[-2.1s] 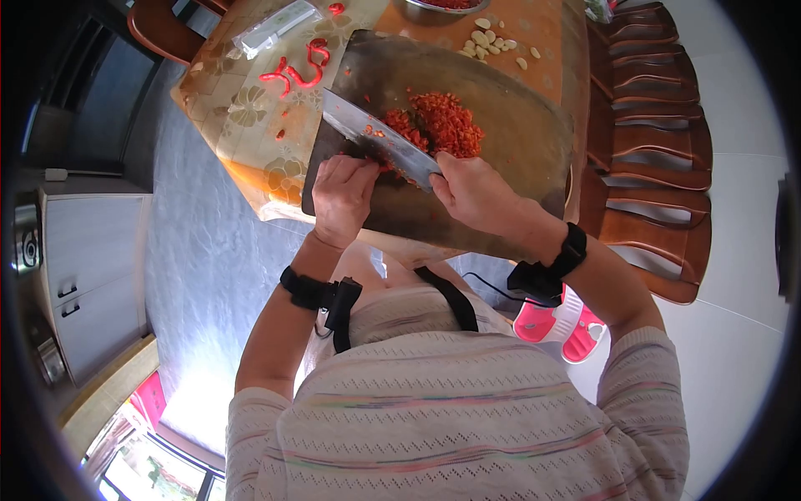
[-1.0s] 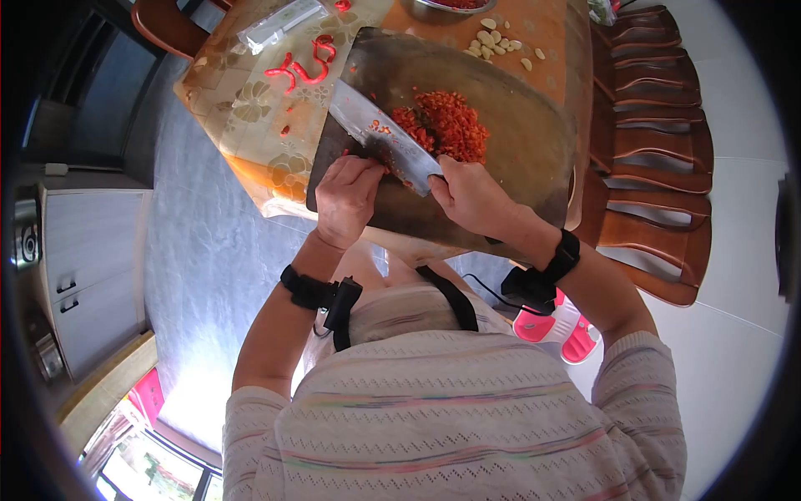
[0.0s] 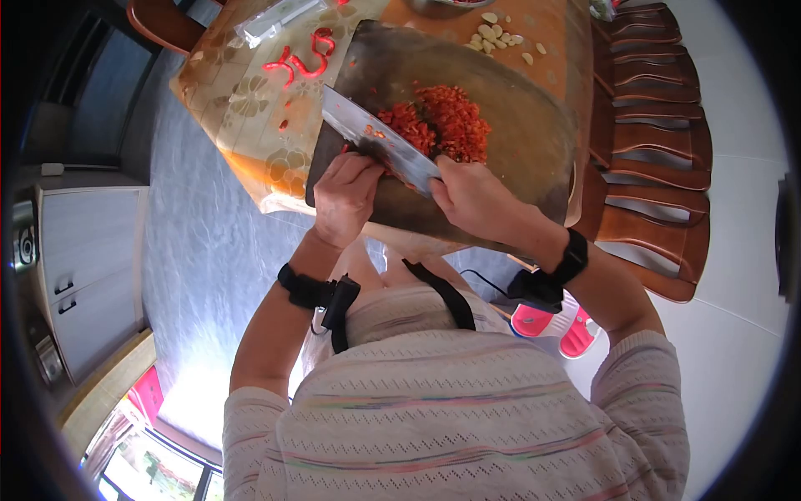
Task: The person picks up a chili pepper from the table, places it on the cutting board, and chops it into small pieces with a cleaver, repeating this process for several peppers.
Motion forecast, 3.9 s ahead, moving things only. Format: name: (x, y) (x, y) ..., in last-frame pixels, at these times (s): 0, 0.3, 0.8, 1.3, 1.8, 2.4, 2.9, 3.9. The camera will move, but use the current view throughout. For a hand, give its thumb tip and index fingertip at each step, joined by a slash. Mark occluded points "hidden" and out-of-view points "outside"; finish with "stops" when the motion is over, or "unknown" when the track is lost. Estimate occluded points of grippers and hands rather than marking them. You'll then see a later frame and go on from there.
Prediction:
steel cleaver: (384, 142) (385, 136) (385, 136) (376, 136) (383, 134) (397, 135) (392, 127) (390, 132)

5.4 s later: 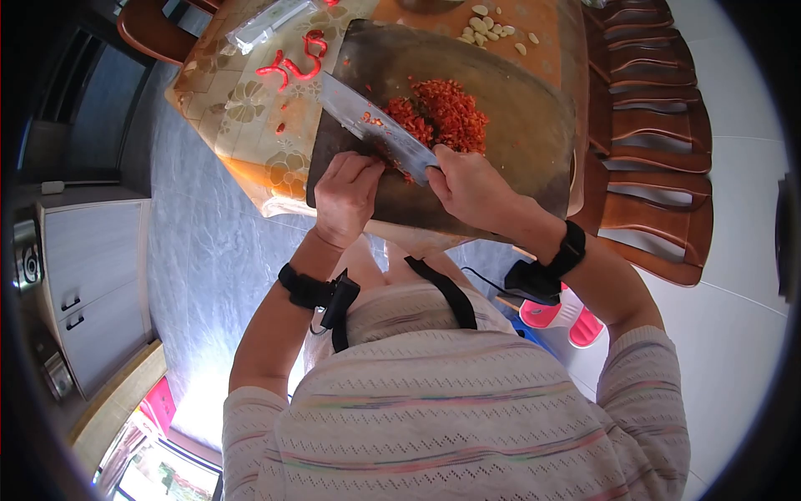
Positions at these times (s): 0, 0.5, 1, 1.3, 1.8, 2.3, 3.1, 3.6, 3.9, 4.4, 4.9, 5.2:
left hand: (372, 175)/(382, 164) (365, 178)/(381, 163) (367, 179)/(380, 164) (367, 177)/(380, 164) (367, 178)/(378, 165) (360, 180)/(362, 166) (363, 174)/(371, 165) stops
right hand: (431, 173)/(442, 171) (432, 174)/(443, 174) (431, 173)/(442, 172) (420, 179)/(434, 176) (420, 178)/(429, 177) (437, 179)/(447, 180) (414, 173)/(426, 171) (414, 173)/(424, 171) (425, 171)/(434, 169) (423, 171)/(433, 169) (422, 174)/(432, 174) (413, 176)/(421, 175)

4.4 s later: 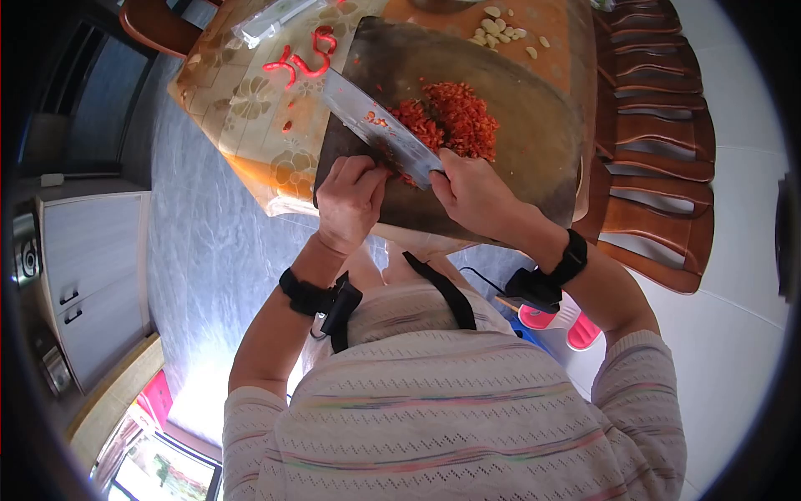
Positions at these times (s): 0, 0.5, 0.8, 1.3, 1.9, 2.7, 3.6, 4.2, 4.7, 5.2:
red chili pepper: (387, 172) (386, 175) (385, 179) (385, 183) (382, 188) (373, 170) (382, 174) stops
left hand: (378, 177)/(384, 171) (375, 180)/(383, 172) (373, 183)/(382, 174) (369, 185)/(380, 176) (370, 188)/(379, 182) (361, 173)/(364, 166) (372, 182)/(376, 174) stops
right hand: (434, 177)/(443, 175) (433, 180)/(443, 180) (423, 181)/(431, 181) (419, 184)/(431, 183) (416, 186)/(429, 185) (428, 187)/(440, 186) stops

